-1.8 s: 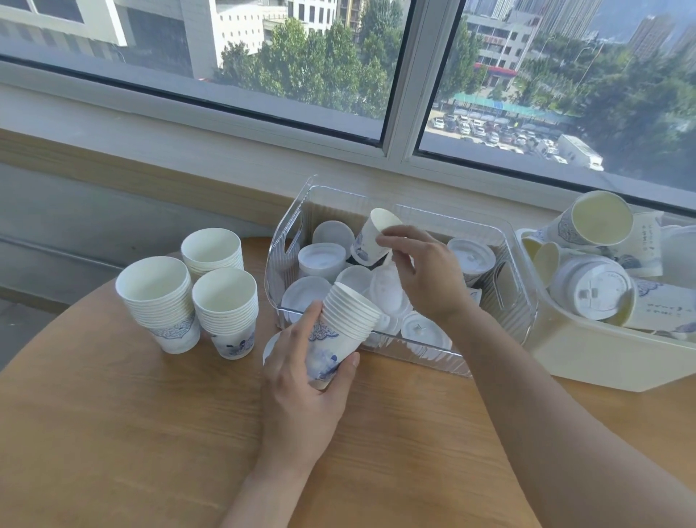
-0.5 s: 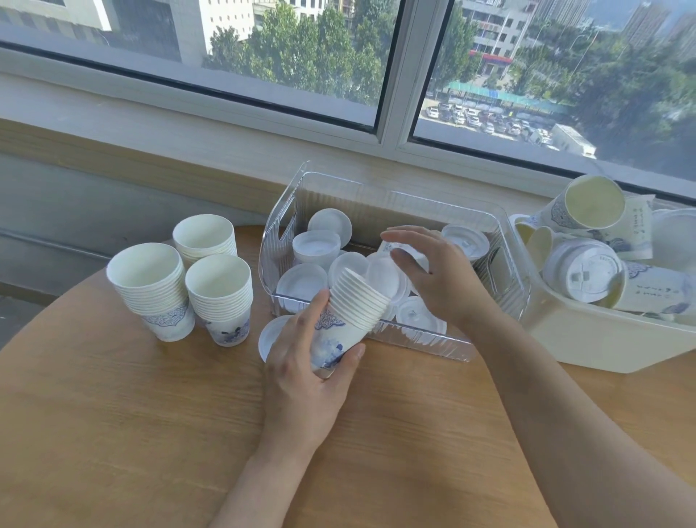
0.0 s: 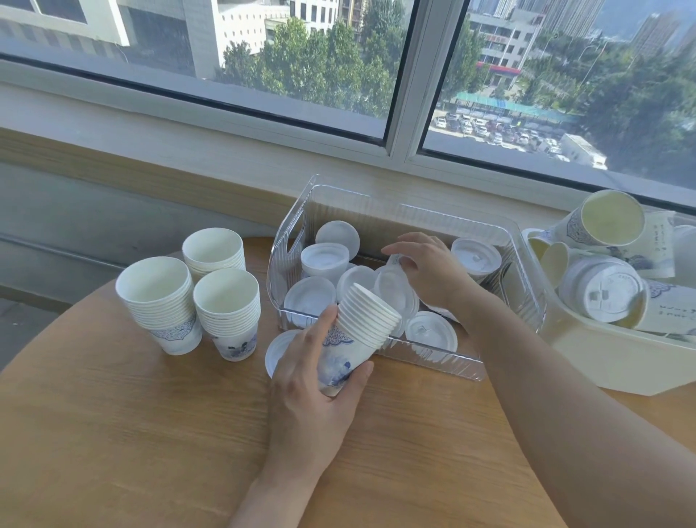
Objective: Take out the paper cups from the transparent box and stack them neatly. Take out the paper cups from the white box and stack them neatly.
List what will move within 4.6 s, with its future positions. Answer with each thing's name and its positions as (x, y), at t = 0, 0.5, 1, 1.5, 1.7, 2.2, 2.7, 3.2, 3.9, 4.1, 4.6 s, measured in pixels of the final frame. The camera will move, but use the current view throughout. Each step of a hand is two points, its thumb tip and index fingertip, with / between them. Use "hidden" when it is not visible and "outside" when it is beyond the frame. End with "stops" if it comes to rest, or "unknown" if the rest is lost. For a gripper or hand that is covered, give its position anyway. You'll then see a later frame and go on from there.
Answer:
stack of blue-patterned paper cups: (355, 335) (354, 335) (352, 335) (353, 335) (355, 338) (352, 348) (239, 388) (187, 355) (177, 361) stops
blue-patterned paper cup: hidden hidden (402, 254) (404, 255) (395, 288) (370, 297) hidden hidden hidden hidden hidden
left hand: (367, 363)/(331, 308) (367, 363)/(332, 308) (366, 363)/(330, 307) (366, 364)/(331, 307) (372, 365)/(335, 309) (367, 391)/(329, 328) (264, 422)/(204, 372) (209, 398)/(137, 344) (389, 378)/(374, 311) (440, 345)/(442, 296) (470, 287)/(469, 279)
right hand: (407, 256)/(384, 251) (406, 249)/(387, 248) (409, 241)/(407, 249) (441, 258)/(435, 260) (430, 297)/(423, 302) (387, 318)/(379, 274) (252, 404)/(273, 341) (216, 402)/(255, 326) (413, 372)/(430, 324) (455, 373)/(472, 330) (469, 378)/(488, 331)

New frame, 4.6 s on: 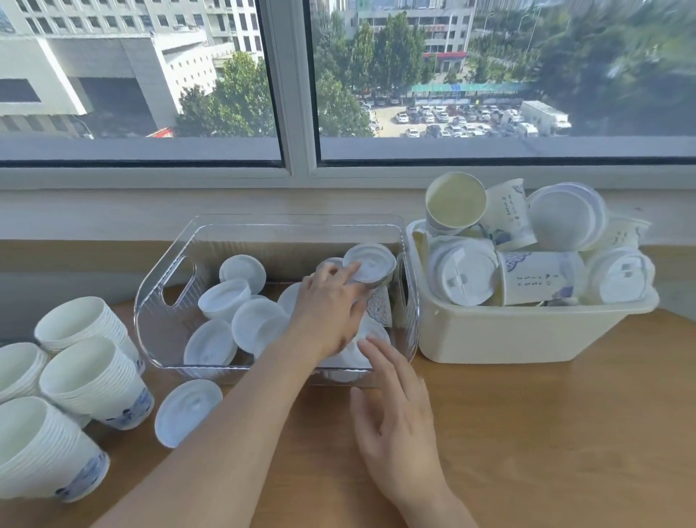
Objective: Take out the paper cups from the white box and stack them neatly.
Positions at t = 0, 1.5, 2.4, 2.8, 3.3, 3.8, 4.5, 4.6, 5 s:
blue-patterned paper cup: (375, 305) (338, 256) (365, 358) (370, 356) (358, 360) (385, 411) (420, 431) (401, 388) hidden
blue-patterned paper cup: hidden (345, 313) (345, 313) (345, 312) (291, 312) (379, 392) (451, 456) (428, 401) (381, 297)
left hand: (364, 293)/(370, 284) (339, 279)/(330, 278) (316, 321)/(328, 308) (346, 326)/(350, 308) (271, 280)/(286, 277) (356, 371)/(350, 322) (459, 448)/(402, 325) (440, 401)/(384, 294) (396, 315)/(353, 242)
right hand: (359, 393)/(363, 341) (358, 389)/(358, 353) (362, 394)/(392, 349) (362, 393)/(395, 348) (352, 398)/(382, 351) (375, 446)/(411, 384) (449, 465)/(476, 354) (472, 406)/(474, 319) (456, 245)/(441, 231)

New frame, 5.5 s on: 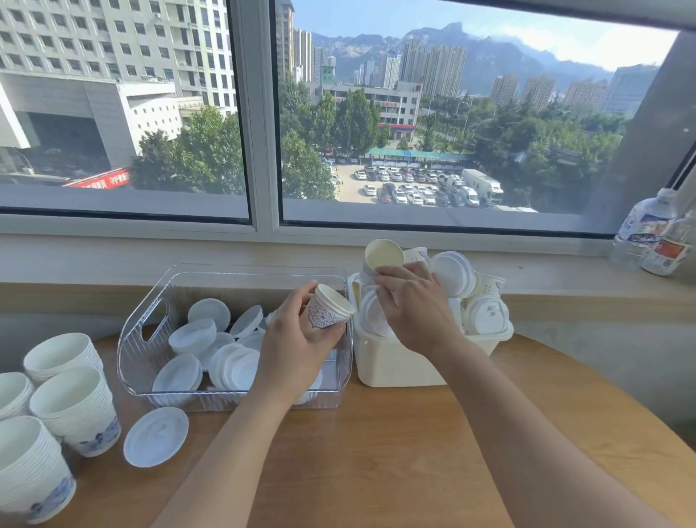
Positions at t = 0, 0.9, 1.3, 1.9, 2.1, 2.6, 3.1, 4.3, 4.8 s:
blue-patterned paper cup: (328, 308) (367, 314) (378, 336) (350, 306) (353, 305) (366, 304) (395, 339) (391, 349) (400, 357)
blue-patterned paper cup: (383, 259) (378, 299) (387, 323) hidden hidden hidden hidden hidden hidden
blue-patterned paper cup: (416, 258) (416, 258) (416, 258) (410, 266) (410, 272) (400, 267) (409, 325) hidden hidden
paper cup with printed writing: (434, 316) (434, 316) (434, 316) (434, 316) (434, 316) (434, 316) hidden (443, 318) (416, 317)
left hand: (342, 325)/(317, 283) (383, 334)/(362, 278) (393, 362)/(374, 297) (362, 326)/(338, 279) (365, 324)/(340, 280) (379, 324)/(353, 277) (404, 366)/(386, 305) (399, 373)/(381, 319) (408, 382)/(388, 321)
right hand: (381, 285)/(374, 279) (404, 312)/(394, 299) (396, 330)/(390, 294) (422, 256)/(406, 238) (421, 250)/(407, 239) (434, 276)/(430, 264) (428, 333)/(423, 315) (456, 339)/(460, 311) (428, 344)/(444, 305)

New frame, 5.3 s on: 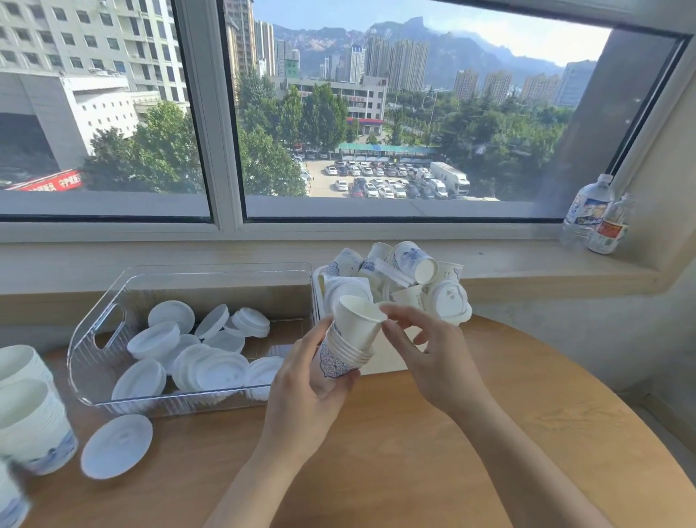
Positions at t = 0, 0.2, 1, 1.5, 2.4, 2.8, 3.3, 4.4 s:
blue-patterned paper cup: (339, 354) (330, 350) (296, 337) (286, 338) (299, 365) (295, 341) (303, 334) (307, 325)
paper cup with printed writing: (357, 323) (343, 329) hidden hidden hidden hidden hidden hidden
white plastic cup lid: (346, 293) (346, 293) (343, 302) (332, 303) (351, 420) stops
left hand: (356, 374)/(331, 317) (348, 370)/(320, 314) (310, 358)/(284, 306) (302, 358)/(274, 306) (313, 386)/(290, 333) (309, 360)/(283, 311) (314, 351)/(291, 303) (321, 343)/(297, 293)
right hand: (387, 324)/(381, 307) (369, 340)/(360, 328) (353, 321)/(359, 280) (350, 321)/(345, 305) (365, 390)/(360, 375) (345, 303)/(339, 267) (345, 310)/(347, 285) (348, 309)/(352, 280)

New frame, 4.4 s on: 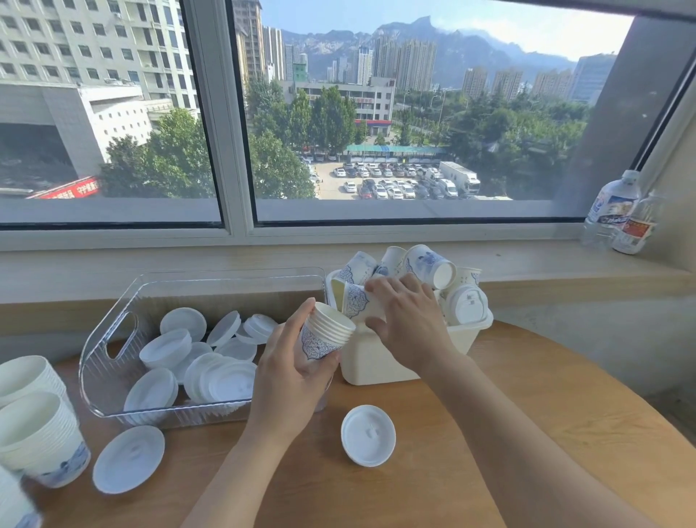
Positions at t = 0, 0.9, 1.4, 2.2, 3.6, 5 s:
blue-patterned paper cup: (322, 334) (348, 326) (369, 304) (371, 313) (380, 328) (375, 328)
blue-patterned paper cup: (431, 267) (431, 267) (430, 265) (386, 264) (393, 308) hidden
blue-patterned paper cup: (393, 261) (393, 261) (393, 261) (393, 261) (393, 261) (399, 283)
left hand: (336, 353)/(311, 301) (362, 345)/(335, 288) (379, 323)/(361, 276) (383, 333)/(365, 277) (389, 351)/(371, 294) (385, 348)/(364, 295)
right hand: (364, 316)/(367, 286) (388, 304)/(374, 283) (416, 275)/(435, 242) (408, 275)/(415, 251) (418, 331)/(410, 306) (433, 279)/(431, 277)

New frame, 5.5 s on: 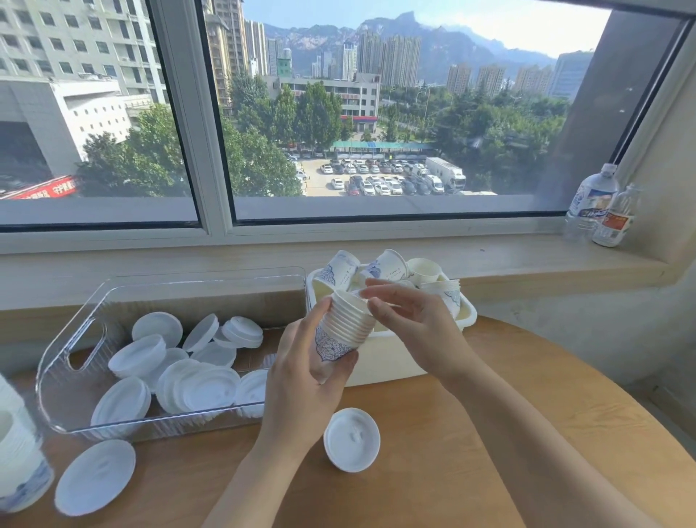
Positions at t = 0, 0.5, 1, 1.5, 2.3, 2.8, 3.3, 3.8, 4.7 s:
blue-patterned paper cup: (341, 331) (291, 319) (287, 314) (282, 314) (294, 329) (301, 340) (292, 340) (293, 339) (317, 329)
blue-patterned paper cup: (336, 272) (336, 272) (335, 274) (334, 257) (318, 280) (313, 306) hidden hidden hidden
blue-patterned paper cup: hidden (352, 322) (352, 322) (352, 322) (352, 322) (354, 321) (355, 321) (347, 300) (336, 304)
left hand: (353, 356)/(328, 299) (306, 337)/(277, 291) (300, 334)/(272, 290) (296, 334)/(267, 288) (306, 354)/(271, 291) (314, 366)/(285, 298) (302, 363)/(276, 305) (303, 363)/(277, 305) (328, 356)/(297, 291)
right hand: (372, 301)/(362, 295) (345, 283)/(345, 258) (324, 287)/(339, 252) (329, 267)/(348, 247) (353, 259)/(336, 285) (329, 313)/(325, 287) (371, 321)/(363, 314) (369, 303)/(365, 300) (351, 304)/(347, 285)

